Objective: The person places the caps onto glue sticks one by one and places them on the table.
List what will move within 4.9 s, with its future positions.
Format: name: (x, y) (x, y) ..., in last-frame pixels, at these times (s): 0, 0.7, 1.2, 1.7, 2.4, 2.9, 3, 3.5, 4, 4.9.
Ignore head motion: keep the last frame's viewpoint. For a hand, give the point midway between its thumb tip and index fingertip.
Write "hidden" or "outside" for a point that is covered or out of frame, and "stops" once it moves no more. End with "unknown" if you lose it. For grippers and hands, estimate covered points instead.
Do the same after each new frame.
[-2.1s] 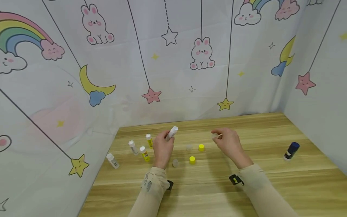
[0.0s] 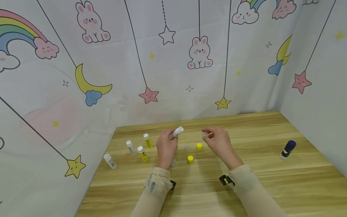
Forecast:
white glue stick: (176, 133) (178, 133) (179, 134) (180, 134) (181, 134) (183, 135) (183, 134) (185, 136) stops
clear cap: (204, 135) (203, 134) (202, 135) (201, 134) (198, 133) (196, 132) (197, 132) (195, 133) stops
left hand: (174, 133) (177, 134) (178, 134) (178, 134) (178, 134) (179, 135) (180, 135) stops
right hand: (199, 133) (198, 133) (197, 133) (196, 133) (192, 132) (191, 132) (191, 132) (190, 131) stops

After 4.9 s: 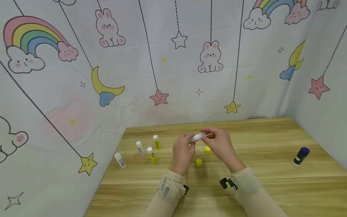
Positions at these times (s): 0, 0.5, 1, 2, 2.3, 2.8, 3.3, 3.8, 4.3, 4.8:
white glue stick: (196, 138) (197, 138) (198, 139) (199, 142) (204, 145) (213, 147) (221, 148) (228, 151) (241, 151) (252, 154)
clear cap: (203, 136) (203, 136) (203, 136) (206, 138) (210, 140) (218, 142) (226, 143) (233, 145) (245, 145) (257, 147)
left hand: (192, 138) (193, 138) (194, 139) (187, 140) (180, 139) (170, 139) (161, 140) (158, 144) (156, 145) (152, 145)
right hand: (197, 133) (197, 134) (198, 134) (199, 136) (203, 139) (211, 140) (219, 141) (226, 144) (238, 143) (249, 146)

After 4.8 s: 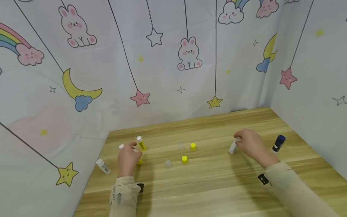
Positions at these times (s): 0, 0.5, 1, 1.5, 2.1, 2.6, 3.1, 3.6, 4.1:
white glue stick: (234, 146) (242, 147) (250, 148) (260, 146) (261, 146) stops
clear cap: (238, 140) (246, 140) (253, 140) hidden hidden hidden hidden hidden (267, 138)
yellow glue stick: (138, 158) (138, 157) (137, 156) (141, 152) (142, 150) (143, 148) (143, 147) (145, 145) (147, 143)
left hand: (136, 147) (135, 152) (135, 157) (139, 151) (139, 149) (141, 148) (142, 148) (143, 145) (145, 144)
right hand: (231, 139) (239, 139) (247, 139) (257, 137) (259, 137) (257, 136) (252, 132) (242, 128) (230, 127)

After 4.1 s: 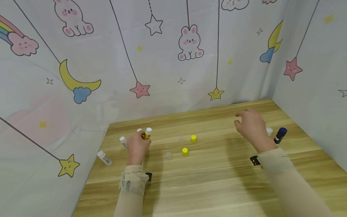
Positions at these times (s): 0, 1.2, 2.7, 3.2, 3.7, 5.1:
yellow glue stick: (147, 135) (152, 133) (155, 131) (158, 130) (162, 132) (171, 132)
yellow cap: (185, 151) (185, 151) (184, 150) (185, 148) (186, 142) (190, 131)
left hand: (146, 136) (150, 133) (153, 131) (157, 132) (160, 132) (169, 132)
right hand: (231, 119) (201, 133) (179, 150) (181, 147) (181, 142) (185, 130)

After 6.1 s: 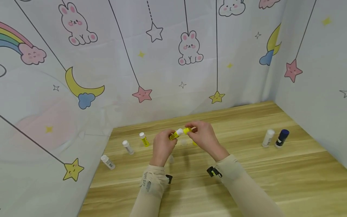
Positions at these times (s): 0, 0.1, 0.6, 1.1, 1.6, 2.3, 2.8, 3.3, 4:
yellow glue stick: (176, 134) (176, 134) (178, 136) (179, 136) (179, 136) (179, 137) (181, 136) (186, 136) (189, 138)
yellow cap: (187, 130) (186, 130) (185, 131) (186, 131) (185, 132) (185, 133) (186, 133) (190, 133) (195, 133)
left hand: (174, 135) (174, 135) (176, 137) (176, 137) (177, 137) (177, 137) (180, 138) (183, 137) (173, 135)

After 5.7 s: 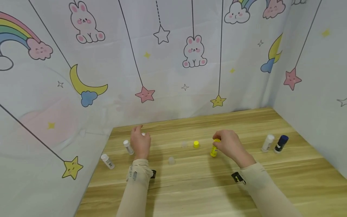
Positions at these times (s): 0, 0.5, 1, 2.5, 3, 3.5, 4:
yellow glue stick: (215, 149) (222, 149) (227, 150) (251, 146) (254, 146) (253, 147) hidden
yellow cap: (217, 142) (224, 142) (229, 142) (252, 138) (254, 138) hidden hidden
left hand: (143, 128) (141, 128) (140, 132) (144, 136) (146, 135) stops
right hand: (209, 141) (216, 141) (221, 141) (244, 137) (247, 136) (246, 131) (235, 130)

